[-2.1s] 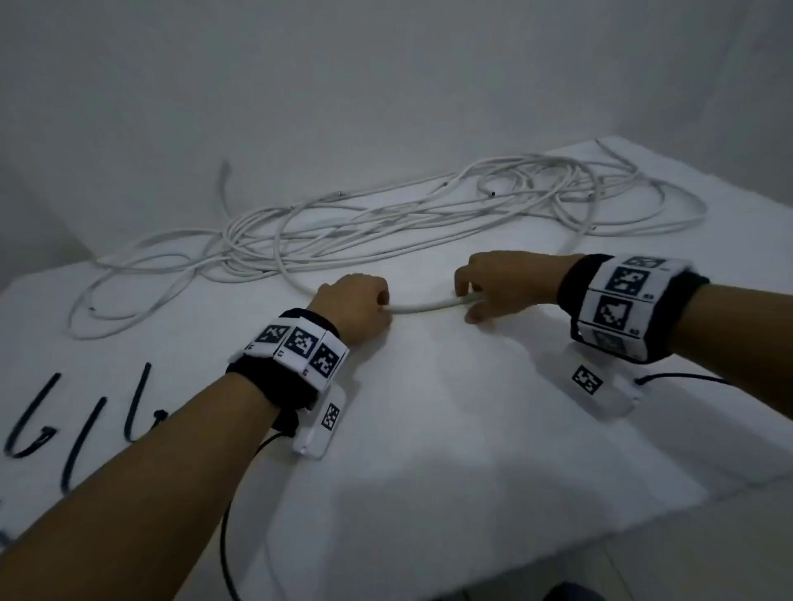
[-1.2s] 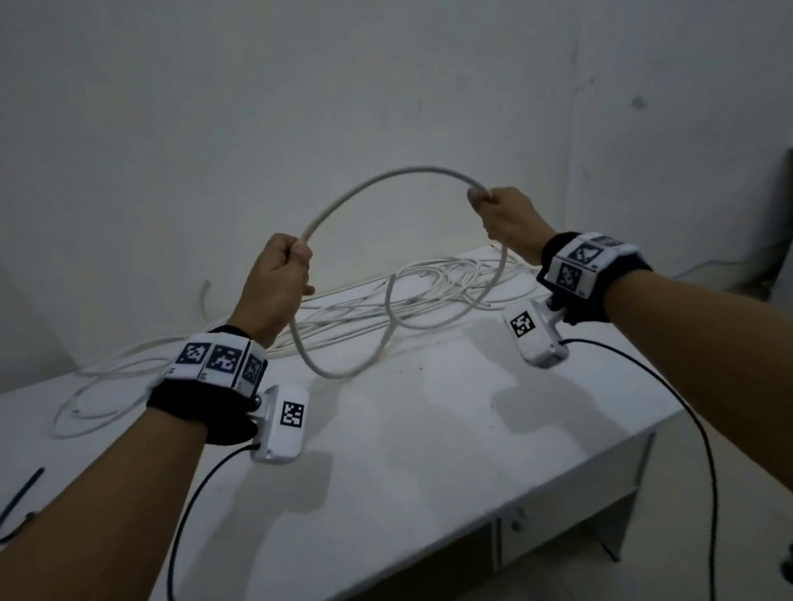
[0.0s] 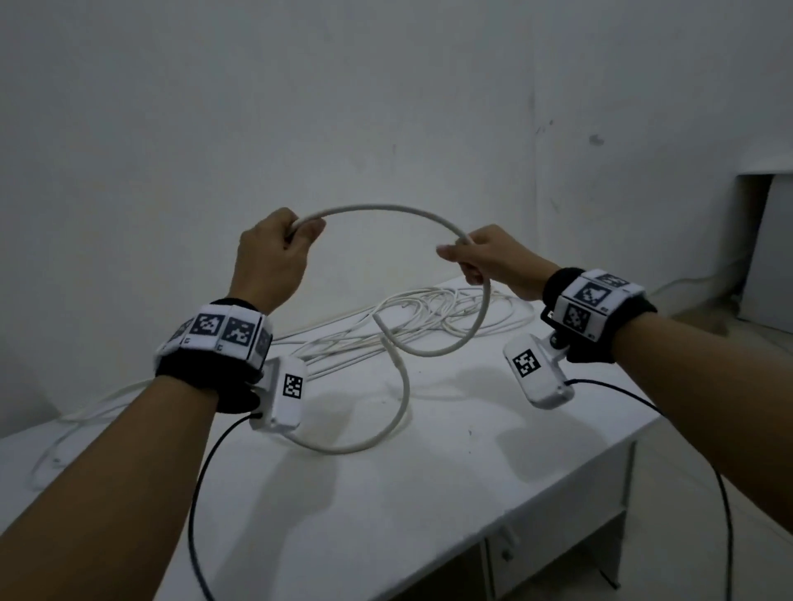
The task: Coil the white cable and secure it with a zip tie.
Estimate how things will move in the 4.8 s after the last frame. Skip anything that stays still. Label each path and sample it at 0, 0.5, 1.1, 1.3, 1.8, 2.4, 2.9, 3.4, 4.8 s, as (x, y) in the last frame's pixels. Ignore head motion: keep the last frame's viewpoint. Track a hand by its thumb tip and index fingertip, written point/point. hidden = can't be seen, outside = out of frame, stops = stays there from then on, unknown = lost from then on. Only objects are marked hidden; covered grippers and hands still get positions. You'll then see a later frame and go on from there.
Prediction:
thick white cable: (384, 310) (369, 244) (350, 256) (350, 307) (364, 302) (356, 254) (336, 249) (366, 293) (390, 334)
left hand: (317, 217)/(296, 247) (301, 205)/(303, 241) (296, 230)/(289, 237) (300, 261)/(294, 266) (311, 237)/(305, 266) (296, 207)/(332, 231) (261, 193)/(287, 217) (284, 246)/(304, 266) (359, 279)/(344, 239)
right hand: (438, 247)/(467, 266) (444, 195)/(458, 241) (380, 251)/(374, 269) (381, 240)/(401, 180) (357, 228)/(371, 244) (380, 189)/(394, 225) (355, 371)/(362, 430) (427, 339)/(431, 310) (416, 271)/(414, 288)

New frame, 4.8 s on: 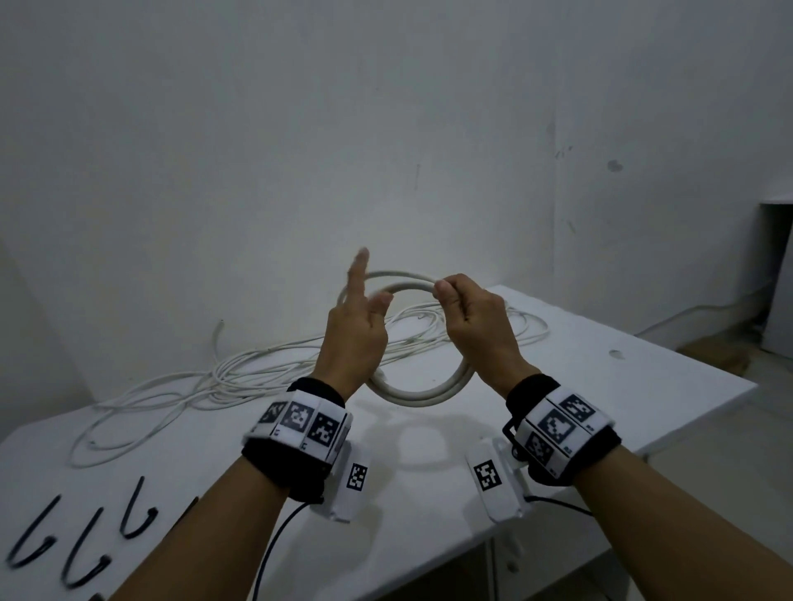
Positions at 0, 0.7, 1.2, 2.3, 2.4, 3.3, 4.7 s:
thick white cable: (411, 338) (400, 346) (378, 343) (392, 361) (396, 355) (394, 373) (219, 495)
left hand: (386, 286)/(374, 250) (375, 278)/(385, 296) (330, 281)/(336, 309) (353, 301)/(355, 331) (352, 298)/(354, 329) (359, 315)/(361, 344) (182, 418)/(181, 458)
right hand: (438, 282)/(435, 297) (407, 277)/(409, 284) (457, 314)/(461, 321) (407, 350)/(416, 358) (431, 344)/(432, 357) (427, 358)/(420, 360) (257, 431)/(268, 442)

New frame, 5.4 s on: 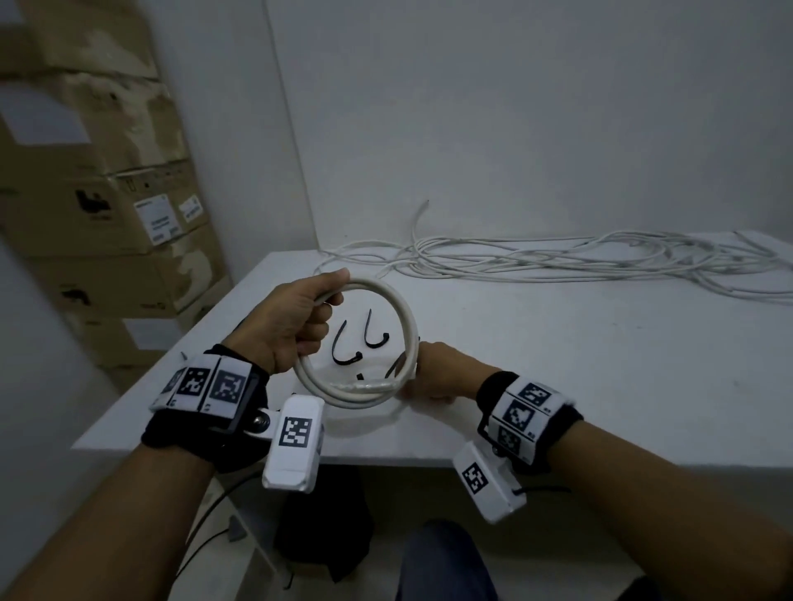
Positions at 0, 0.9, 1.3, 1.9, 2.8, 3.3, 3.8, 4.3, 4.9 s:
thick white cable: (356, 343) (558, 331) (619, 344) (668, 325) (672, 341) (704, 336) (726, 353) (736, 350) (702, 351)
black zip tie: (396, 366) (531, 355) (584, 268) (656, 286) (657, 302) (704, 248) (691, 247) (702, 247) (659, 241)
left hand: (346, 270)/(336, 298) (538, 269)/(542, 271) (628, 261)/(635, 275) (681, 261)/(696, 267) (698, 262)/(715, 276) (738, 265)/(741, 287) (757, 271)/(749, 285) (761, 269)/(766, 312) (711, 265)/(716, 300)
right hand: (401, 389)/(403, 383) (599, 367)/(587, 377) (665, 300)/(661, 308) (734, 259)/(728, 246) (723, 258)/(734, 265) outside (738, 233)/(743, 246) (746, 225)/(758, 240) (751, 270)/(738, 254)

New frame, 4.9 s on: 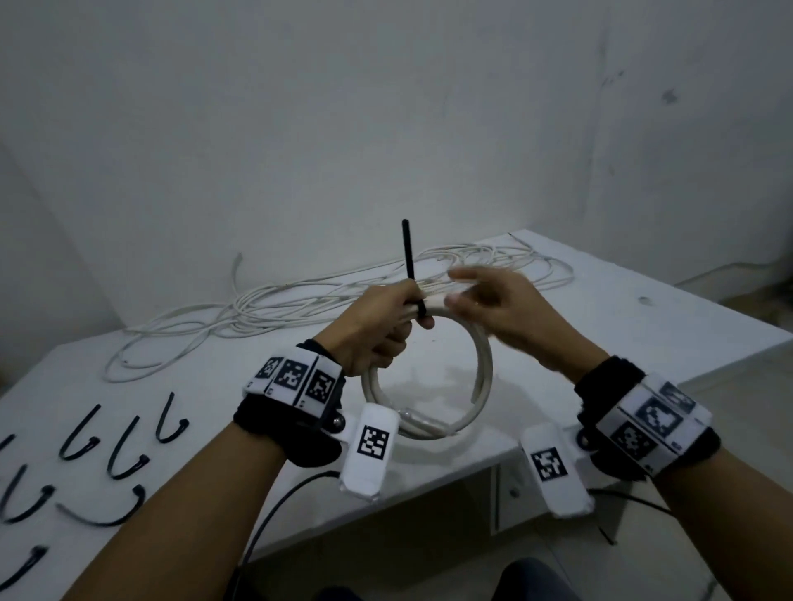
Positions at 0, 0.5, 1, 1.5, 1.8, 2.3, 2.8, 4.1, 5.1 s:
thick white cable: (428, 372) (506, 364) (526, 364) (507, 360) stops
thin white cable: hidden hidden hidden hidden hidden (420, 292) (439, 194) (410, 285) (396, 310)
black zip tie: (411, 269) (493, 298) (496, 316) (481, 313) stops
left hand: (421, 294)/(429, 324) (469, 349)/(450, 338) (512, 383)/(483, 359) (467, 323)/(442, 321) (413, 304)/(397, 300) (398, 295)/(383, 283) (397, 202)/(393, 231) (322, 209)/(331, 241) (380, 237)/(373, 260)
right hand: (443, 294)/(443, 278) (534, 334)/(531, 344) (544, 343)/(546, 326) (516, 308)/(514, 305) (457, 283)/(450, 278) (448, 287)/(457, 284) (456, 199)/(482, 208) (487, 307)/(491, 315) (375, 250)/(393, 259)

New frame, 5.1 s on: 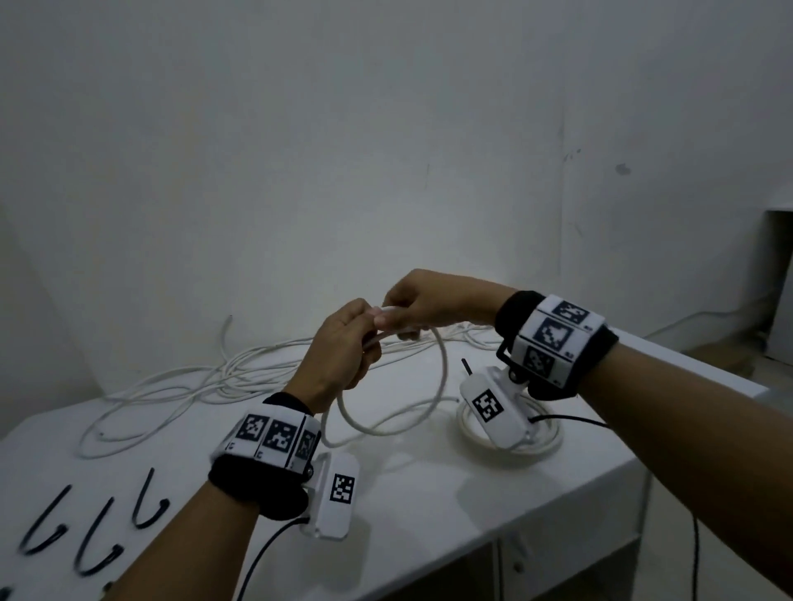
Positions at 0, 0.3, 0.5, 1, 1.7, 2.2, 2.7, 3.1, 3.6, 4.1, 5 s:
thin white cable: (392, 378) (375, 361) (385, 370) (381, 354) (379, 364) (344, 336) (336, 353) (361, 369) (386, 391) (389, 392) (389, 405)
left hand: (375, 307)/(369, 330) (318, 297)/(322, 320) (319, 314)/(324, 334) (326, 326)/(342, 316) (331, 327)/(343, 327) (293, 312)/(295, 309) (277, 327)/(277, 322) (291, 347)/(291, 348) (356, 361)/(354, 365) (366, 351)/(324, 331) (366, 369)/(367, 382)
right hand: (371, 320)/(387, 326) (388, 310)/(381, 332) (397, 319)/(387, 337) (388, 297)/(383, 315) (360, 308)/(373, 321) (408, 317)/(414, 344) (388, 420)/(387, 414) (450, 329)/(431, 328) (414, 318)/(411, 328) (402, 321)/(398, 349) (367, 336)/(390, 362)

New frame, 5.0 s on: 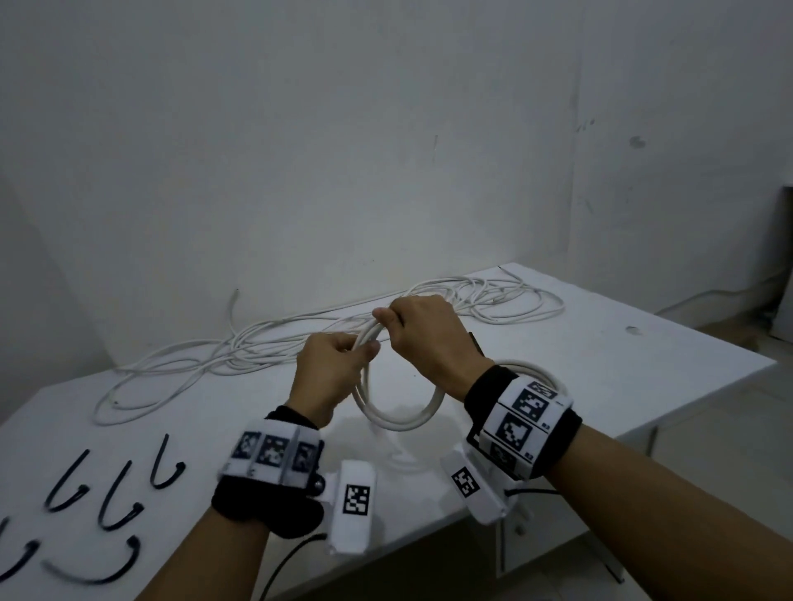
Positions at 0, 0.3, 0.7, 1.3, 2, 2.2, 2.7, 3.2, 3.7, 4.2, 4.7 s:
thin white cable: (399, 373) (397, 370) (393, 363) (395, 359) (384, 364) (350, 382) (193, 443) (31, 529) (109, 482) (303, 420) (364, 411)
black zip tie: (164, 466) (164, 466) (164, 466) (164, 466) (164, 466) (164, 466) (164, 466) (164, 466) (218, 427) (306, 438) (360, 348)
left hand: (375, 337)/(376, 350) (372, 350)/(387, 353) (370, 351)/(379, 350) (378, 343)/(370, 335) (361, 347)/(348, 328) (334, 315)/(329, 343) (181, 367)/(165, 384) (16, 439)/outside (88, 396)/(52, 435) (295, 337)/(279, 365) (360, 339)/(362, 348)
right hand: (376, 304)/(400, 330) (376, 299)/(393, 322) (385, 291)/(400, 319) (388, 289)/(405, 320) (407, 294)/(423, 320) (373, 314)/(382, 340) (271, 393)/(263, 413) (173, 477)/(162, 459) (228, 426)/(224, 431) (339, 463)/(326, 472) (381, 390)/(372, 391)

